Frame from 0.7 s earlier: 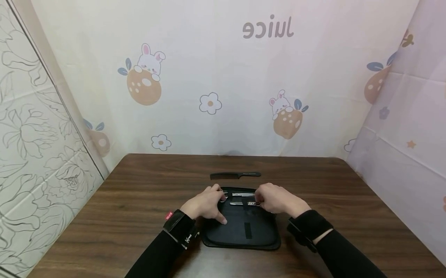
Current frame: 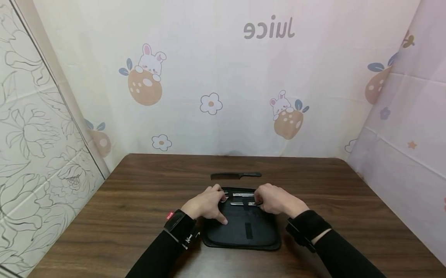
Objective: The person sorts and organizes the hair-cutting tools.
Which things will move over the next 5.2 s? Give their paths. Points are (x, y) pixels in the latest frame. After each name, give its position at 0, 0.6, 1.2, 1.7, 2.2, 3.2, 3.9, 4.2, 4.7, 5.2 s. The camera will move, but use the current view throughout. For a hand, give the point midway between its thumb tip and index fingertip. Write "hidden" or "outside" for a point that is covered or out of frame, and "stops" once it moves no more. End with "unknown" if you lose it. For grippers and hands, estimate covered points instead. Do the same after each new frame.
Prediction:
silver hair scissors: (252, 204) (251, 204) (251, 204) (249, 204) (248, 204) (246, 205) stops
right hand: (266, 207) (264, 206) (264, 206) (263, 206) (262, 206) (260, 206) (258, 206) (256, 206) (262, 205) (265, 206)

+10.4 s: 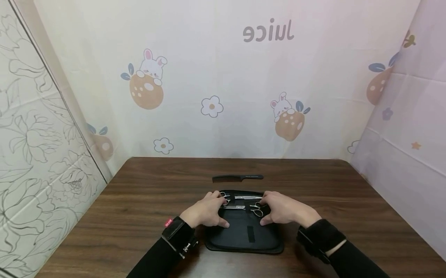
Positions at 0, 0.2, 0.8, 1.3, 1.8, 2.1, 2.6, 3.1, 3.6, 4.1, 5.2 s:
black handled comb: (238, 178) (238, 178) (238, 178) (238, 178) (237, 178) (237, 178) (237, 180) (241, 183) (242, 183) (244, 182) (244, 187)
right hand: (267, 215) (264, 206) (253, 184) (247, 183) (246, 182) (244, 181) (244, 184) (249, 185) (251, 185) (252, 184) (254, 190)

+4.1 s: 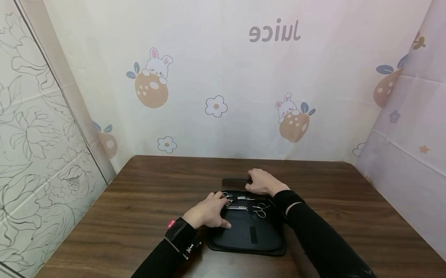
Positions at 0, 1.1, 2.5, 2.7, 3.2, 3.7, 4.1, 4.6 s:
black handled comb: (247, 183) (248, 188) (245, 202) (244, 204) (240, 211) (240, 215) (237, 217) (232, 217)
left hand: (237, 216) (235, 213) (246, 204) (247, 208) (245, 215) (241, 217) (234, 219) (232, 222)
right hand: (255, 185) (257, 191) (255, 205) (254, 206) (251, 214) (259, 216) (268, 217) (267, 220)

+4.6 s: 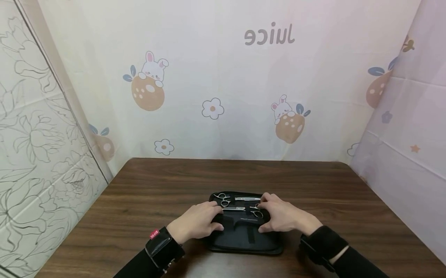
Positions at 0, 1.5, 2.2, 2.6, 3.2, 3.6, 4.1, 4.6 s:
black handled comb: (230, 219) (216, 227) (215, 230) (218, 232) (221, 233) (225, 234) (227, 235) (230, 235)
left hand: (230, 223) (213, 230) (213, 233) (216, 235) (218, 237) (222, 238) (225, 238) (227, 238)

